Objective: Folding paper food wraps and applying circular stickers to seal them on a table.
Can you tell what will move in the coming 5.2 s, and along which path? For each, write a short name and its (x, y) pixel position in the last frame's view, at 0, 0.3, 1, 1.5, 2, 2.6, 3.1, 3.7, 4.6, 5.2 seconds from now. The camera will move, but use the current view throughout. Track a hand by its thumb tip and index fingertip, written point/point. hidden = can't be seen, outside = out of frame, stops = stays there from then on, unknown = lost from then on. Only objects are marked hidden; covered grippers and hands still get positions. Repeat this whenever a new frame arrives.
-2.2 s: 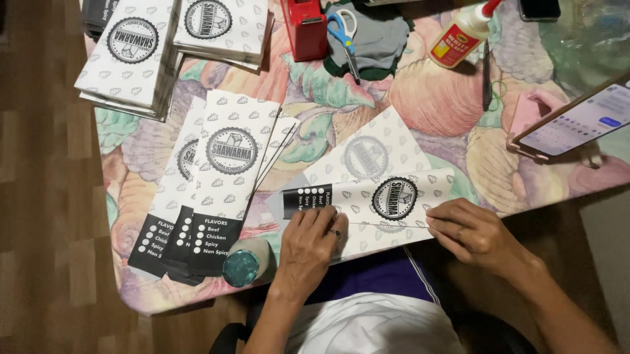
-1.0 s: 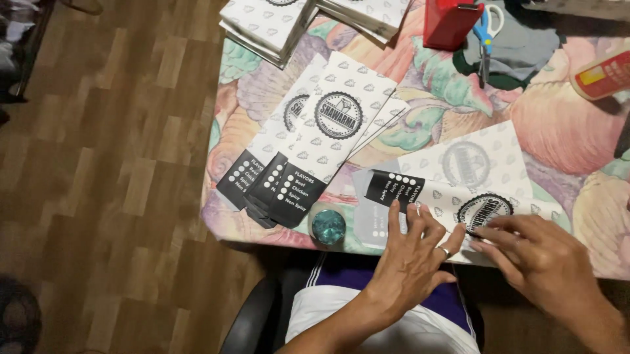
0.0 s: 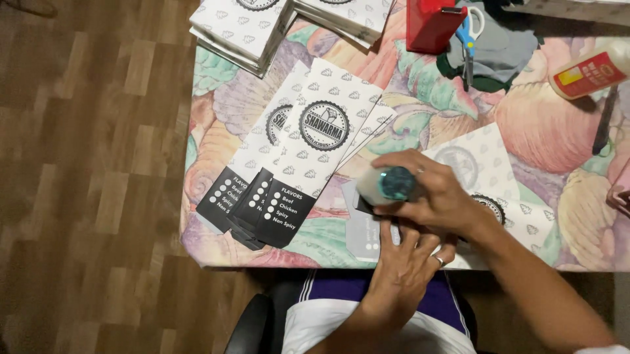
folded shawarma paper wrap: (458, 211) (449, 213) (452, 209) (447, 214) (455, 212) (460, 206) (298, 139) (304, 144) stops
fan-shaped shawarma wrap sheet: (461, 177) (461, 177) (461, 177) (461, 177) (461, 177) (461, 177) (461, 177) (454, 204) (453, 204) (454, 229)
frosted bottle with teal cap: (386, 185) (464, 188) (405, 185) (481, 191) (534, 186) (609, 224) stops
left hand: (428, 264)/(452, 244) (426, 255)/(454, 233) (417, 266)/(445, 243) (410, 258)/(454, 232) (430, 256)/(455, 227) (436, 210)/(472, 202) (326, 183)/(281, 149) (389, 214)/(387, 204) (375, 247)/(389, 241) (393, 289)/(390, 263)
right hand: (381, 210)/(381, 168) (450, 216)/(459, 172) (395, 215)/(402, 169) (451, 219)/(469, 172) (486, 209)/(516, 174) (556, 219)/(607, 204) (579, 240)/(619, 217) (488, 266)/(490, 259) (488, 267)/(493, 257) (502, 249)/(499, 231)

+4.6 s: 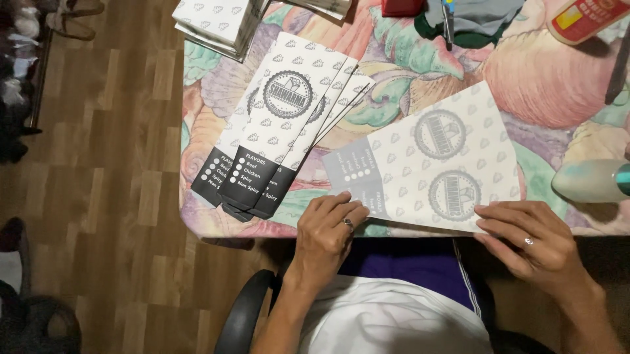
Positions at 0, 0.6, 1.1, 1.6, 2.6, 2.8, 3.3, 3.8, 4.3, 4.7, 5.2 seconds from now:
fan-shaped shawarma wrap sheet: (431, 169) (441, 198) (485, 187) (476, 191) (426, 173) (425, 173) (427, 170) (426, 166) stops
left hand: (352, 216)/(366, 210) (369, 256)/(362, 229) (350, 206)/(339, 192) (340, 199)/(339, 188) (369, 229)/(373, 228) (367, 226)/(373, 224) (373, 227)/(376, 223) (349, 227)/(343, 223) (341, 233)/(339, 220) (343, 229)/(340, 223) (344, 217)/(337, 219)
right hand: (479, 236)/(482, 224) (505, 219)/(504, 201) (560, 232)/(570, 223) (523, 213)/(586, 178) (497, 197)/(500, 178) (506, 193)/(523, 168) (394, 234)/(395, 225) (400, 236)/(394, 226) (396, 237)/(393, 226) (397, 234)/(393, 226) (393, 222)/(396, 220)

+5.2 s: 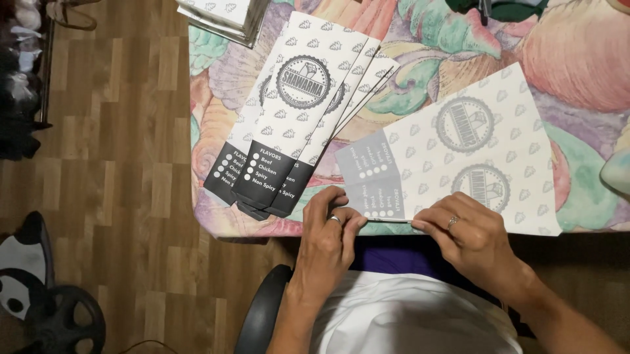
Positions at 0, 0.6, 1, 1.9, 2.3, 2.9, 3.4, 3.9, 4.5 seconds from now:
left hand: (361, 216)/(354, 218) (363, 214)/(352, 214) (363, 212)/(352, 213) (371, 250)/(390, 219) (405, 257)/(412, 223) (375, 238)/(420, 220) (391, 237)/(443, 221) (388, 235)/(449, 223) (393, 231)/(471, 218)
right hand: (415, 221)/(417, 219) (414, 218)/(419, 218) (414, 216)/(419, 218) (433, 218)/(443, 220) (453, 223)/(454, 217) (448, 216)/(455, 218) (480, 223)/(484, 219) (482, 221)/(484, 221) (504, 222)/(515, 220)

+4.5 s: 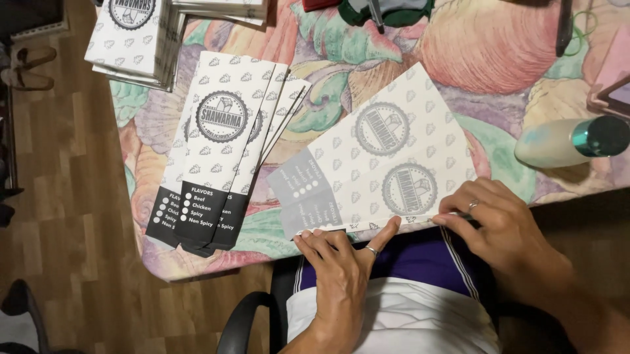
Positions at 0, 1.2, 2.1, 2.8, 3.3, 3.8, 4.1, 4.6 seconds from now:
frosted bottle with teal cap: (569, 142) (569, 142) (507, 180) (443, 222) (456, 216) (431, 223) (447, 219) (420, 223)
left hand: (333, 245)/(399, 220) (341, 245)/(399, 222) (337, 244)/(401, 219) (348, 243)/(398, 217) (351, 243)/(397, 216) (340, 256)/(361, 222) (347, 248)/(341, 227) (349, 245)/(334, 227)
right hand: (435, 216)/(445, 213) (456, 206)/(470, 204) (476, 209)/(516, 167) (420, 247)/(441, 203) (426, 243)/(446, 198) (393, 255)/(404, 209) (397, 253)/(404, 206) (368, 260)/(370, 214)

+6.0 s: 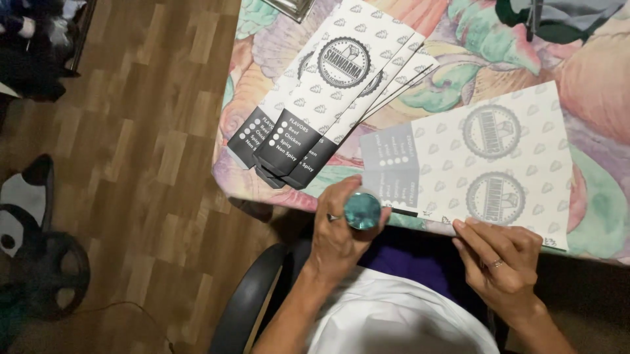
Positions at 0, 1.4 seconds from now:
frosted bottle with teal cap: (361, 209) (362, 188)
left hand: (389, 211)/(355, 184) (400, 191)/(360, 158)

